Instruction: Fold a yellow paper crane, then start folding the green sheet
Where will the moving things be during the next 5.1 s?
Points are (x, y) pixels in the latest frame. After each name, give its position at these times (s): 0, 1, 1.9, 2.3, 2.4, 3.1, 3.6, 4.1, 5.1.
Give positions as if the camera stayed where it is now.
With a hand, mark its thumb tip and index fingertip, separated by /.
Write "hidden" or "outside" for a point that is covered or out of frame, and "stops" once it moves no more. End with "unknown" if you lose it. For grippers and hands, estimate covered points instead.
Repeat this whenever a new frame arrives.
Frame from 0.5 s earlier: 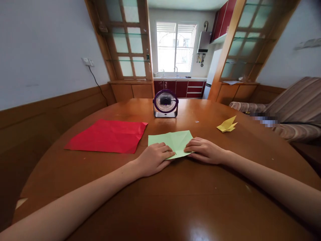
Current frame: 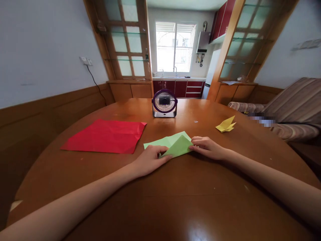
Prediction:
green paper sheet: (171, 145) (171, 148) (169, 147) (169, 148) (169, 148) (175, 160) (186, 156) stops
left hand: (173, 155)/(167, 162) (166, 156)/(161, 145) (175, 160)/(176, 149) (174, 160)/(175, 149) (174, 160)/(175, 149) (171, 162)/(175, 158) (175, 171)/(181, 166) (172, 170)/(178, 168) (173, 162)/(175, 157)
right hand: (191, 148)/(196, 154) (186, 146)/(182, 142) (185, 145)/(181, 146) (178, 145)/(171, 143) (176, 145)/(169, 142) (184, 149)/(173, 148) (182, 155)/(174, 149) stops

